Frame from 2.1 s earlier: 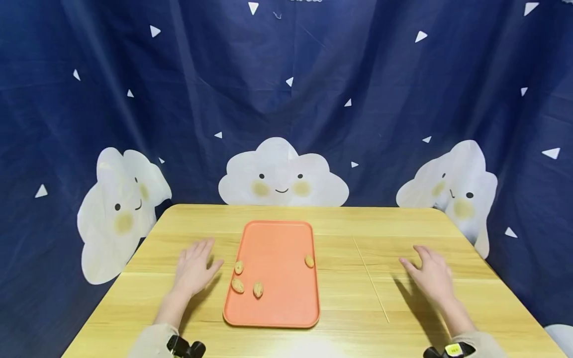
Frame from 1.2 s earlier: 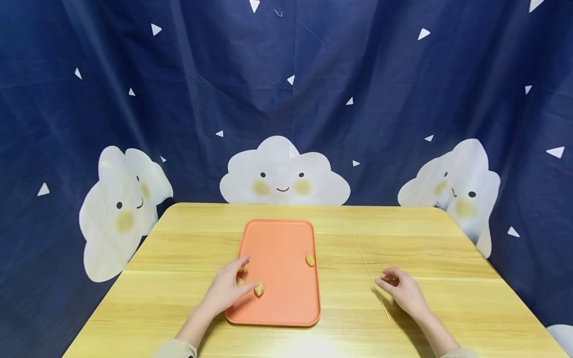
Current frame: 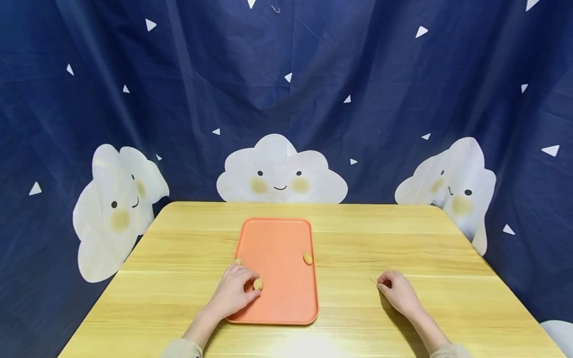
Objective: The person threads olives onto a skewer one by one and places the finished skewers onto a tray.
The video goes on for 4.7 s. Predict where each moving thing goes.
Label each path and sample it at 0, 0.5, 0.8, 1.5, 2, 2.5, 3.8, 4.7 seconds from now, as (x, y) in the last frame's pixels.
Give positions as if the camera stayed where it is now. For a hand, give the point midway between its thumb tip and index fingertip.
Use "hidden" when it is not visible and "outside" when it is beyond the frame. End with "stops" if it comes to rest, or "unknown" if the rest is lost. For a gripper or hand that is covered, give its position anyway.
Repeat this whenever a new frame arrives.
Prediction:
thin wooden skewer: (364, 271) (360, 272) (359, 267) (358, 264) (355, 261) (355, 258) (340, 268) (332, 261)
yellow-green olive: (258, 284) (259, 282) (260, 272) (273, 261) (276, 258) (278, 252) (286, 250) (284, 249)
left hand: (257, 288) (256, 284) (259, 276) (272, 263) (277, 260) (278, 253) (284, 249) (283, 248)
right hand: (378, 287) (381, 287) (383, 284) (383, 280) (380, 278) (381, 275) (370, 281) (362, 272)

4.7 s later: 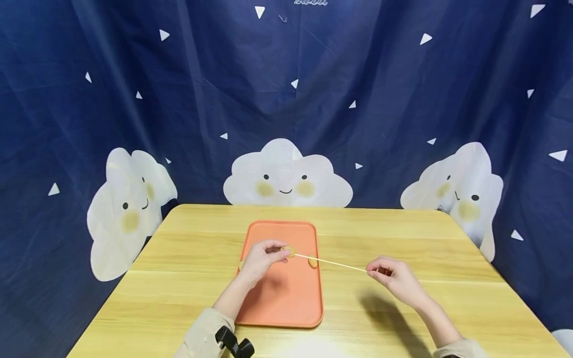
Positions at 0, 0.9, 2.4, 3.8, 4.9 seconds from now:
thin wooden skewer: (337, 264) (331, 263) (332, 249) (325, 249) (318, 252)
yellow-green olive: (289, 252) (288, 250) (294, 238) (299, 241) (303, 247)
left hand: (288, 251) (287, 249) (292, 239) (297, 242) (302, 248)
right hand: (367, 275) (361, 274) (365, 262) (355, 261) (347, 263)

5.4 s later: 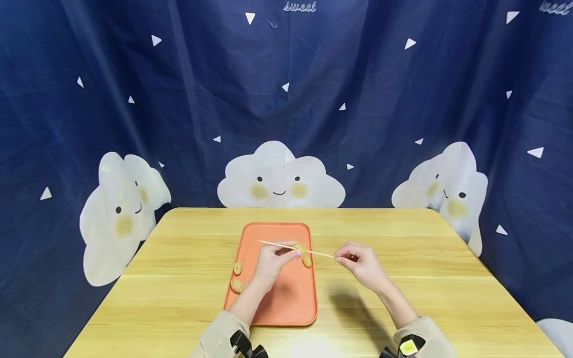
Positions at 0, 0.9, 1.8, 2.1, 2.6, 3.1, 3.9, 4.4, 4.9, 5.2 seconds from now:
thin wooden skewer: (304, 251) (298, 251) (294, 250) (295, 250) (295, 251) (306, 244) (316, 247) (320, 247) stops
yellow-green olive: (300, 249) (305, 253) (308, 253) (309, 253) (309, 254) (320, 249) (329, 253) stops
left hand: (298, 249) (304, 252) (307, 254) (307, 253) (308, 254) (290, 254) (243, 263) (229, 277) (237, 285) (239, 285)
right hand: (334, 261) (327, 261) (322, 262) (325, 263) (325, 263) (336, 258) (346, 261) (350, 261) stops

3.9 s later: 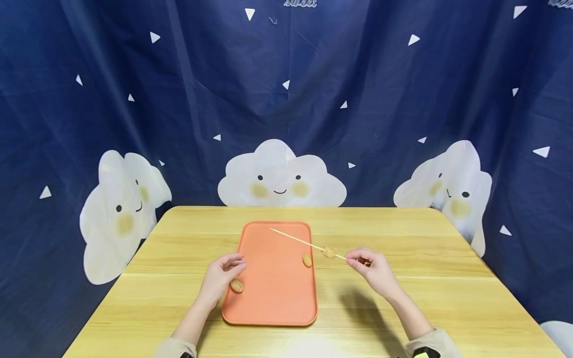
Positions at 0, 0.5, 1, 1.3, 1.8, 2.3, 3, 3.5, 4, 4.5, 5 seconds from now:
thin wooden skewer: (316, 247) (320, 246) (321, 246) (322, 246) (324, 247) (324, 250) (326, 256) (324, 261) (329, 267) stops
yellow-green olive: (329, 253) (333, 251) (333, 251) (333, 252) (336, 253) (335, 256) (336, 260) (335, 265) (339, 270) stops
yellow-green olive: (236, 285) (236, 285) (236, 285) (237, 284) (239, 283) (239, 274) (254, 268) (267, 260) (272, 256) (275, 256) (278, 258)
left hand: (243, 262) (229, 276) (236, 284) (239, 284) (241, 284) (241, 274) (256, 268) (270, 261) (273, 255) (275, 256) (278, 259)
right hand: (346, 262) (350, 261) (350, 262) (351, 262) (353, 263) (352, 266) (353, 270) (353, 273) (357, 279) stops

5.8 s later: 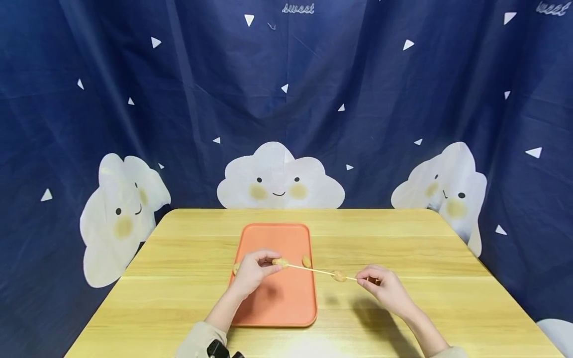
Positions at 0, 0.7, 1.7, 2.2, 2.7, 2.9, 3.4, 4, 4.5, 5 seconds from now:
thin wooden skewer: (325, 272) (321, 271) (318, 269) (317, 267) (320, 261) (320, 261) (318, 262) (315, 262) (313, 261) (310, 261)
yellow-green olive: (339, 275) (336, 274) (331, 273) (331, 269) (334, 263) (335, 263) (333, 264) (330, 264) (328, 263) (324, 264)
yellow-green olive: (281, 263) (282, 263) (282, 262) (284, 260) (289, 256) (291, 256) (291, 257) (293, 258) stops
left hand: (279, 264) (281, 264) (280, 263) (282, 261) (287, 257) (289, 257) (290, 259) stops
right hand: (356, 283) (352, 281) (347, 279) (348, 277) (352, 272) (353, 271) (351, 271) (348, 272) (345, 270) (341, 271)

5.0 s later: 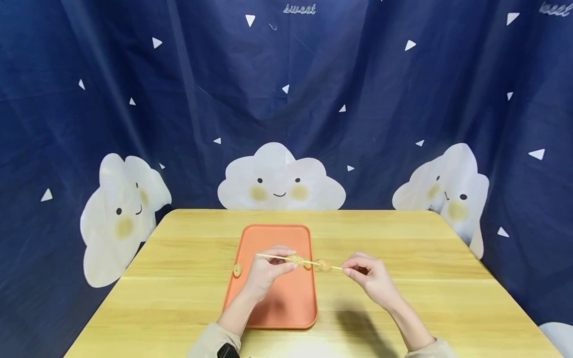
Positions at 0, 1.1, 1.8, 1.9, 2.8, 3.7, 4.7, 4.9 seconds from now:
thin wooden skewer: (310, 263) (307, 266) (309, 269) (308, 269) (313, 266) (316, 266) (320, 267) (321, 268)
yellow-green olive: (324, 266) (322, 269) (322, 273) (322, 274) (327, 271) (331, 272) stops
yellow-green olive: (296, 261) (302, 265) (304, 266) (304, 266) (307, 265) (311, 265) (314, 266) (315, 266)
left hand: (294, 260) (299, 265) (301, 268) (301, 268) (262, 265) (236, 263) stops
right hand: (341, 272) (339, 277) (337, 282) (337, 282) (343, 281) (346, 280) stops

